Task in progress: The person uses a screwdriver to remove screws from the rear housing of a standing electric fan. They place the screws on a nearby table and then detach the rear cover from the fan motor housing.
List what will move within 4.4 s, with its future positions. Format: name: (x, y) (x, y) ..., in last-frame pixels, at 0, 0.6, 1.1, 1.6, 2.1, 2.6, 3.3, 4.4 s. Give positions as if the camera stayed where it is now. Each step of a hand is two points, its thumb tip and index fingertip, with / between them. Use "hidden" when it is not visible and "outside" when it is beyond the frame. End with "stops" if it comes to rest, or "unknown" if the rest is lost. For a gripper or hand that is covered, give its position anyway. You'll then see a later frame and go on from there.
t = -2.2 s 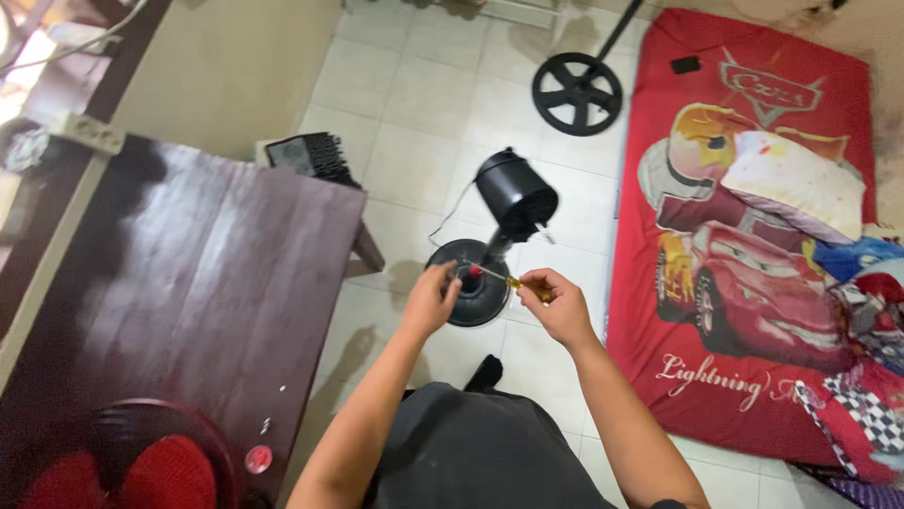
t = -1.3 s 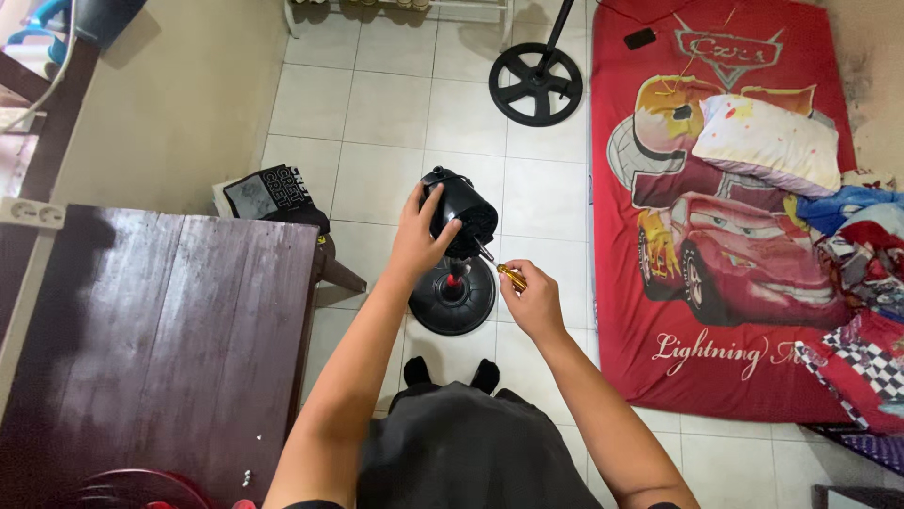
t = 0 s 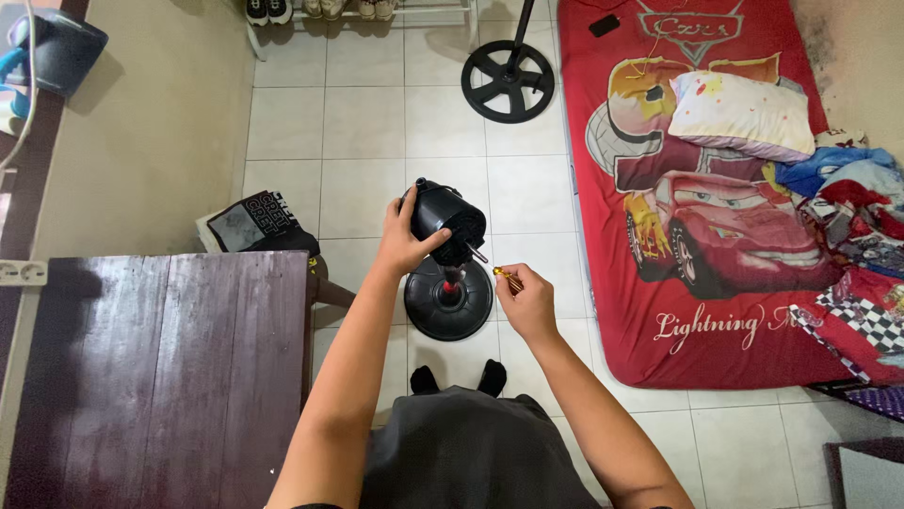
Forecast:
right hand: (500, 275)/(502, 272) (499, 275)/(502, 271) (505, 267)/(503, 276) (503, 261)/(509, 286) (490, 273)/(507, 284) (495, 286)/(500, 271) (498, 273)/(514, 289) (501, 271)/(519, 285)

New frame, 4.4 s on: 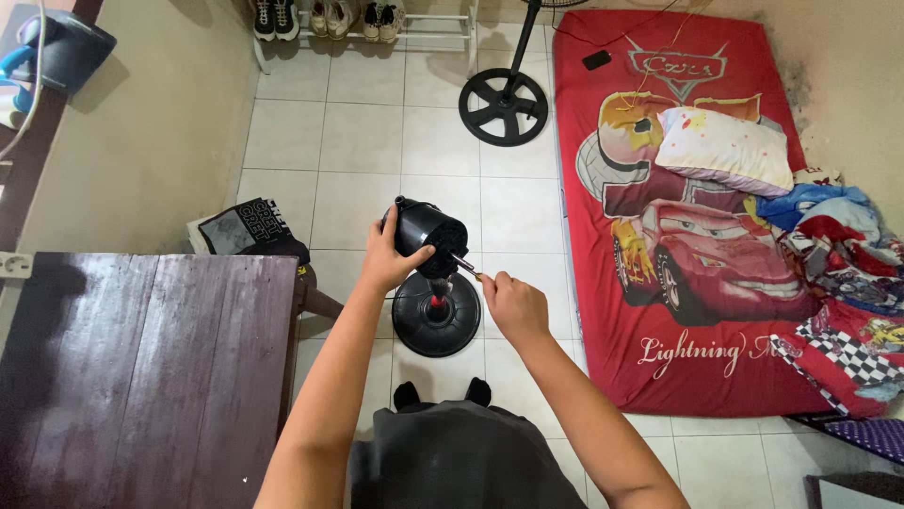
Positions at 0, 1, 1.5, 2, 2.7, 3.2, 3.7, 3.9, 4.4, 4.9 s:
right hand: (483, 279)/(499, 294) (475, 288)/(492, 289) (478, 278)/(499, 297) (486, 285)/(486, 275) (477, 287)/(488, 290) (483, 281)/(505, 257) (481, 289)/(483, 280) (473, 294)/(486, 267) (474, 289)/(485, 292) (467, 293)/(486, 274)

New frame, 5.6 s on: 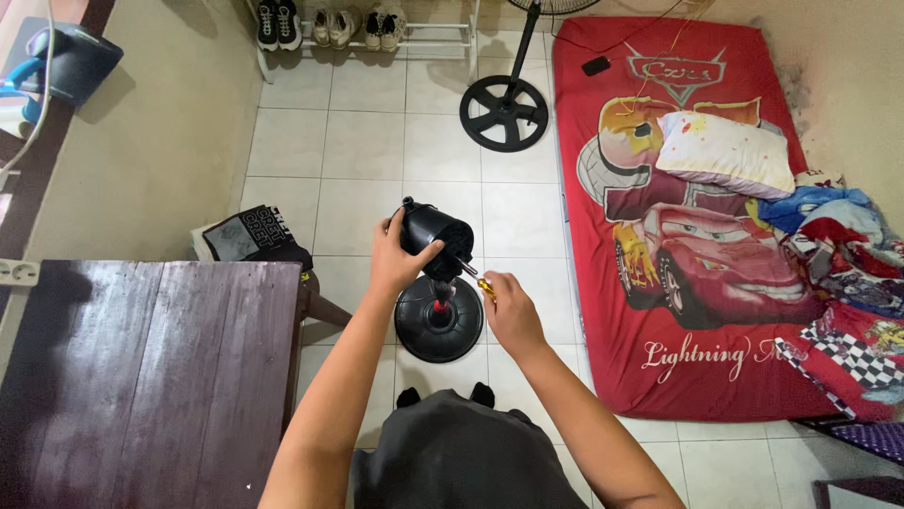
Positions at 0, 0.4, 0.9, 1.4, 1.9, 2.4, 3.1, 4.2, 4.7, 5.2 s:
yellow-handled screwdriver: (482, 283) (482, 284) (485, 285) (483, 286) (488, 289) (523, 287) (478, 281) (503, 311) (475, 347) (328, 437)
black standing fan motor housing: (436, 240) (418, 239) stops
small silver screw: hidden hidden hidden hidden hidden hidden hidden (467, 316) (445, 365) (287, 506)
left hand: (441, 246)/(400, 208) (411, 249)/(385, 229) (453, 275)/(462, 277) (455, 275)/(457, 273) (449, 273)/(453, 273) (449, 275)/(455, 276) (441, 293)/(461, 287) (467, 312)/(475, 311) (445, 348)/(451, 345) (350, 437)/(349, 427)
right hand: (485, 292)/(487, 276) (482, 289)/(494, 293) (481, 289)/(492, 279) (486, 292)/(487, 286) (491, 293)/(493, 288) (524, 291)/(526, 291) (461, 278)/(467, 270) (479, 316)/(480, 316) (458, 348)/(458, 348) (343, 438)/(346, 430)

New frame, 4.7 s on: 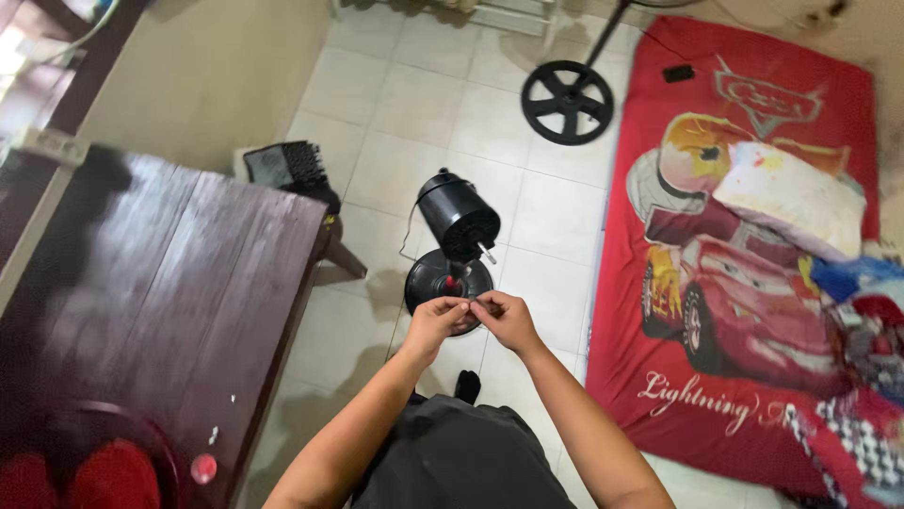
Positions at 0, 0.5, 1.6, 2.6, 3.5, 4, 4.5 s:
yellow-handled screwdriver: (494, 307) (341, 348) (174, 401) (158, 401) (171, 407) (159, 446) (159, 446)
small silver screw: (469, 303) (342, 360) (133, 441) (144, 467) stops
left hand: (464, 305)/(469, 304) (356, 360)/(357, 352) (187, 437)/(171, 429) (183, 437)/(167, 433) (193, 432)/(176, 420) (221, 397)/(207, 371) (332, 328)/(336, 300)
right hand: (476, 307)/(475, 308) (351, 357)/(355, 352) (202, 403)/(202, 397) (198, 390)/(191, 385) (214, 390)/(186, 390) (228, 368)/(216, 351) (346, 333)/(346, 319)

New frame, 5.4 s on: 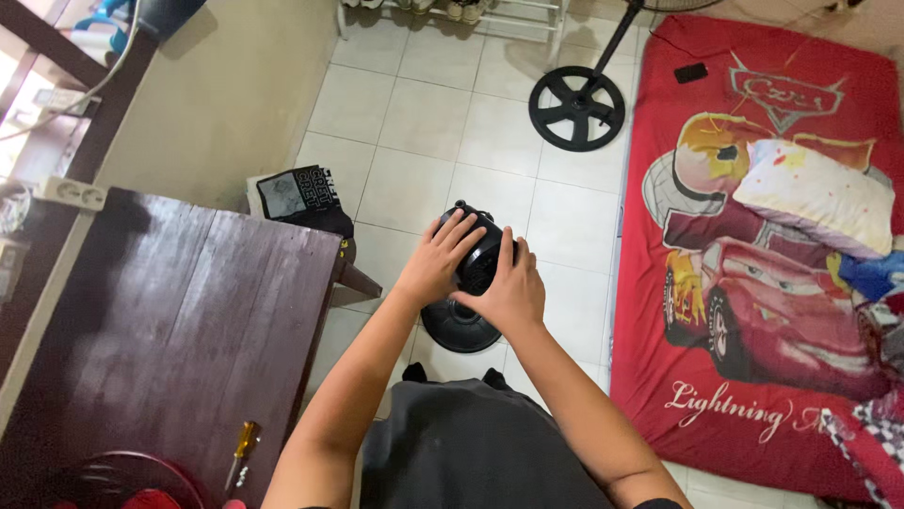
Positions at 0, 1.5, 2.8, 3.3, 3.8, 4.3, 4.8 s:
left hand: (464, 289)/(484, 227) (468, 282)/(452, 266) (492, 289)/(481, 272) (472, 286)/(453, 277) (461, 286)/(457, 292) (441, 242)/(461, 266) (456, 229)/(468, 249)
right hand: (457, 298)/(510, 227) (504, 269)/(509, 252) (505, 279)/(511, 270) (513, 276)/(518, 267) (516, 269)/(515, 275) (502, 272)/(511, 257) (482, 286)/(519, 249)

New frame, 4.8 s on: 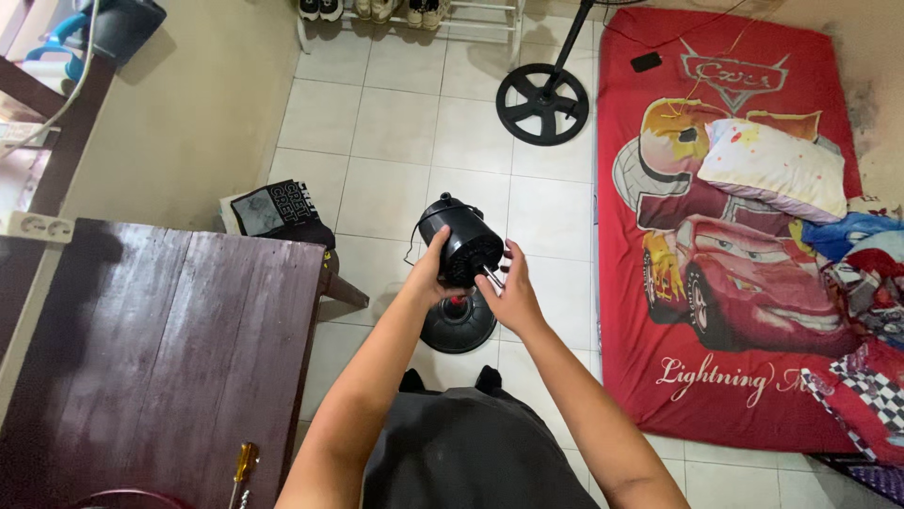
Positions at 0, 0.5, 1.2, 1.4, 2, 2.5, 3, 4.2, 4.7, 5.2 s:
left hand: (445, 227)/(458, 247) (446, 226)/(456, 250) (444, 228)/(441, 238) (455, 232)/(447, 238) (465, 231)/(455, 239) (461, 229)/(450, 242) (459, 233)/(448, 243) (455, 235)/(439, 245) (455, 234)/(428, 233) (455, 230)/(430, 230)
right hand: (476, 280)/(508, 241) (478, 275)/(492, 279) (478, 271)/(491, 270) (461, 283)/(504, 226) (456, 271)/(498, 226) (468, 270)/(484, 228) (470, 269)/(488, 229) (468, 267)/(491, 228) (463, 265)/(483, 228) (468, 267)/(455, 258)

